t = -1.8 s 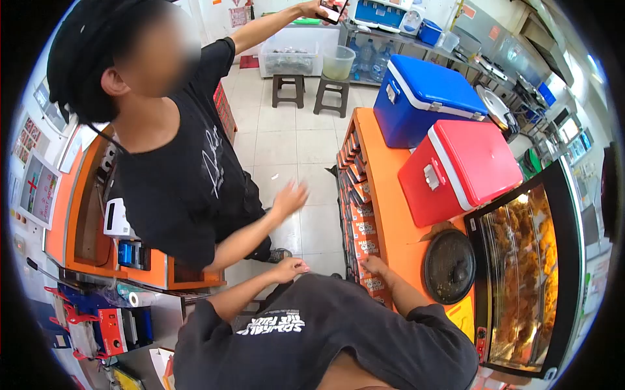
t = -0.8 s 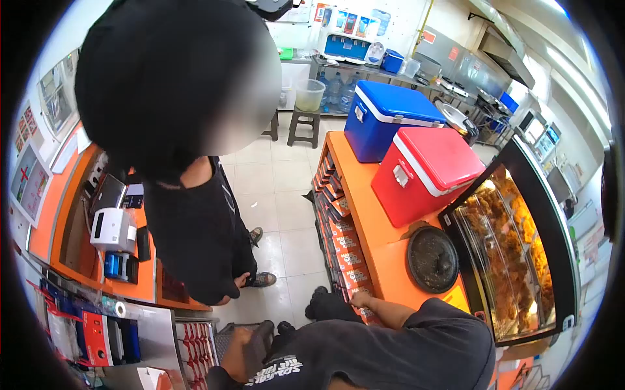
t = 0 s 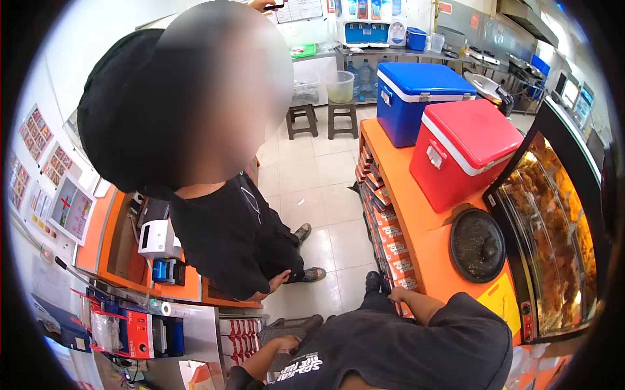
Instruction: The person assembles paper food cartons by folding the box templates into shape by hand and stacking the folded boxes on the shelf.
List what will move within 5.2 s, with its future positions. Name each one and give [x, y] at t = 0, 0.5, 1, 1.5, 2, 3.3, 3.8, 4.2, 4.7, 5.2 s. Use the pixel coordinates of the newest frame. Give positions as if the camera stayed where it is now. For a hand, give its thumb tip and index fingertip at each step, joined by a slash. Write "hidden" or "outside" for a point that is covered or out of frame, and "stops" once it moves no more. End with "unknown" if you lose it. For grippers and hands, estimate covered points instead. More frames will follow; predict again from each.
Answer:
left hand: [299, 353]/[304, 347] [308, 338]/[314, 333] [311, 340]/[315, 332] [313, 340]/[318, 329] [320, 317]/[322, 305] [292, 318]/[291, 313] [279, 320]/[274, 322] [210, 367]/[182, 363] [195, 381]/[189, 382] [189, 380]/[186, 378]
right hand: [386, 298]/[392, 300] [378, 299]/[386, 298] [379, 301]/[389, 303] [378, 299]/[389, 300] [384, 298]/[384, 298] [379, 245]/[382, 244] [302, 212]/[306, 212] [332, 236]/[338, 234] [364, 293]/[373, 294] [360, 296]/[367, 297]

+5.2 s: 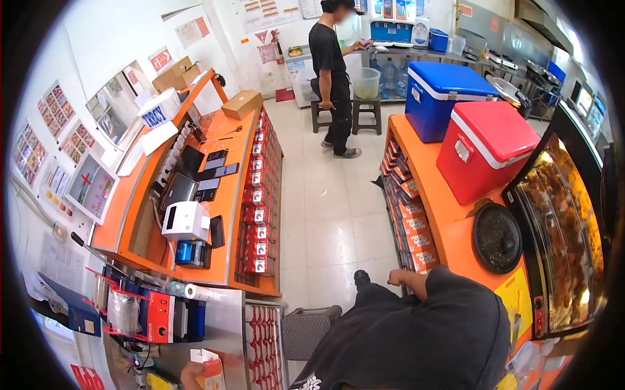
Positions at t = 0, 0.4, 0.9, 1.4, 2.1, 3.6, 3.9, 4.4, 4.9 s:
orange, yellow and green paper food carton: [208, 370] [200, 375] outside outside [344, 244] [336, 103] [318, 100] [285, 88] [272, 76]
orange, yellow and green paper food carton: hidden hidden outside [203, 374] stops
left hand: [209, 366]/[205, 365] [167, 365]/[161, 362] outside unknown
right hand: [388, 283]/[394, 284] [387, 285]/[391, 283] [379, 282]/[382, 279] [351, 282]/[352, 281] [339, 235]/[315, 214] [336, 83]/[336, 84] [316, 87]/[318, 87] [285, 78]/[282, 82] [279, 74]/[278, 75]

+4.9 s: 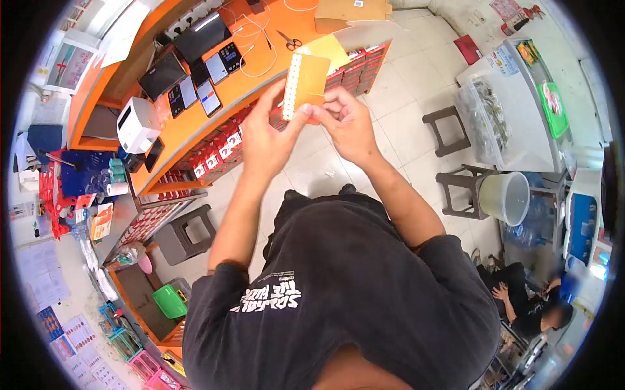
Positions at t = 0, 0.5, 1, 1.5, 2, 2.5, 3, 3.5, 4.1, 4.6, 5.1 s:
orange, yellow and green paper food carton: [308, 83] [338, 98] [385, 108] [436, 155] [415, 268] [294, 354] [231, 389] [213, 381] [278, 368] [273, 367] [275, 364]
left hand: [308, 108]/[287, 82] [324, 124]/[310, 97] [363, 125]/[358, 94] [415, 162]/[426, 138] [395, 254]/[413, 237] [291, 341]/[308, 348] [222, 377]/outside [199, 362]/[229, 385] [304, 358]/[301, 366] [300, 364]/[288, 370] [300, 361]/[281, 371]
right hand: [310, 109]/[314, 104] [371, 95]/[362, 100] [411, 117]/[407, 122] [450, 169]/[450, 158] [411, 274]/[424, 263] [287, 360]/[301, 359] outside/[230, 386] [210, 388]/[213, 384] [231, 366]/[251, 369] [238, 347]/[246, 372] [241, 347]/[255, 373]

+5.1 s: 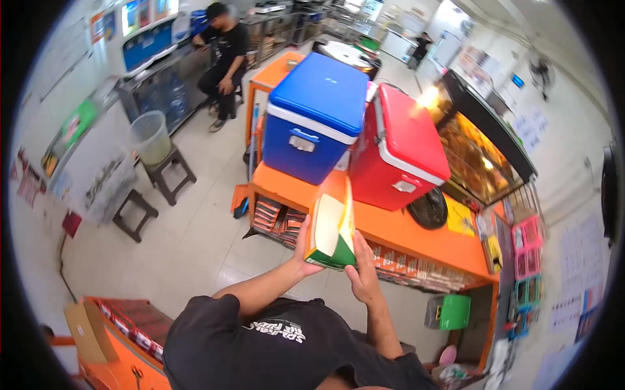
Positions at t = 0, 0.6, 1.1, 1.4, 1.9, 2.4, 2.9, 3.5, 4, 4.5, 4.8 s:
orange, yellow and green paper food carton: [331, 230] [317, 230] [322, 229] [327, 229] [330, 223] [319, 219] [319, 220] [357, 248] [430, 283] [457, 324] [463, 328]
left hand: [309, 215]/[341, 217] [290, 212]/[324, 208] [293, 215]/[329, 212] [296, 214]/[330, 209] [300, 208]/[332, 202] [292, 203]/[323, 197] [296, 202]/[326, 200] [342, 246]/[352, 236] [421, 275]/[421, 263] [466, 323]/[472, 306] [470, 322]/[467, 320]
right hand: [343, 268]/[357, 236] [335, 266]/[347, 229] [335, 258]/[351, 231] [339, 254]/[357, 229] [347, 237]/[363, 214] [335, 249]/[348, 217] [328, 256]/[333, 233] [378, 258]/[402, 218] [433, 304]/[459, 277] [476, 319]/[472, 310] [476, 332]/[478, 325]

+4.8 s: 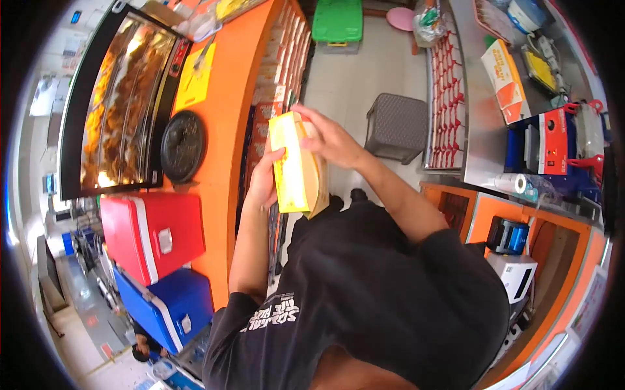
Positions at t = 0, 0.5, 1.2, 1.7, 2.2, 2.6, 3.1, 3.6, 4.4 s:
orange, yellow and green paper food carton: [296, 164] [273, 109] [279, 76] [304, 76] [269, 88] [265, 93] [265, 93] [265, 93] hidden
orange, yellow and green paper food carton: [505, 81] [505, 81] [505, 81] [505, 81] [505, 81] [505, 81] [505, 81] [505, 81] [513, 96]
left hand: [282, 150]/[287, 132] [273, 92]/[277, 73] [260, 74]/[278, 72] [267, 87]/[281, 97] [269, 94]/[271, 100] [266, 93]/[265, 100] [267, 97]/[274, 103] [352, 131]/[350, 126] [521, 105]/[518, 102]
right hand: [300, 141]/[296, 110] [284, 68]/[284, 66] [294, 42]/[291, 47] [322, 60]/[318, 70] [284, 79]/[287, 87] [327, 96]/[332, 102] [377, 131]/[381, 138] [444, 226]/[440, 229] [435, 275]/[433, 271]

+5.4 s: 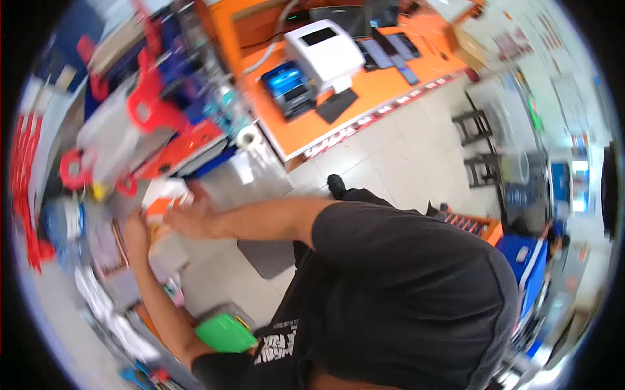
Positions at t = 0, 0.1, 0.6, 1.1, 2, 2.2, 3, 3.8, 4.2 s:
orange, yellow and green paper food carton: [164, 216] [153, 209] [166, 222] [352, 228] [509, 198] [513, 187] [536, 133] [526, 111] [515, 93]
left hand: [143, 212]/[142, 213] [128, 211]/[127, 212] [144, 201]/[141, 195] [396, 153]/[387, 143] [520, 181]/[516, 182] [522, 169]/[518, 171] [544, 132]/[542, 126] [533, 117]/[530, 108] [520, 104]/[520, 95]
right hand: [182, 202]/[170, 208] [179, 219]/[173, 215] [189, 258]/[176, 221] [466, 247]/[457, 205] [535, 190]/[533, 187] [539, 176]/[534, 177] [540, 137]/[538, 136] [538, 115]/[536, 110] [527, 96]/[523, 95]

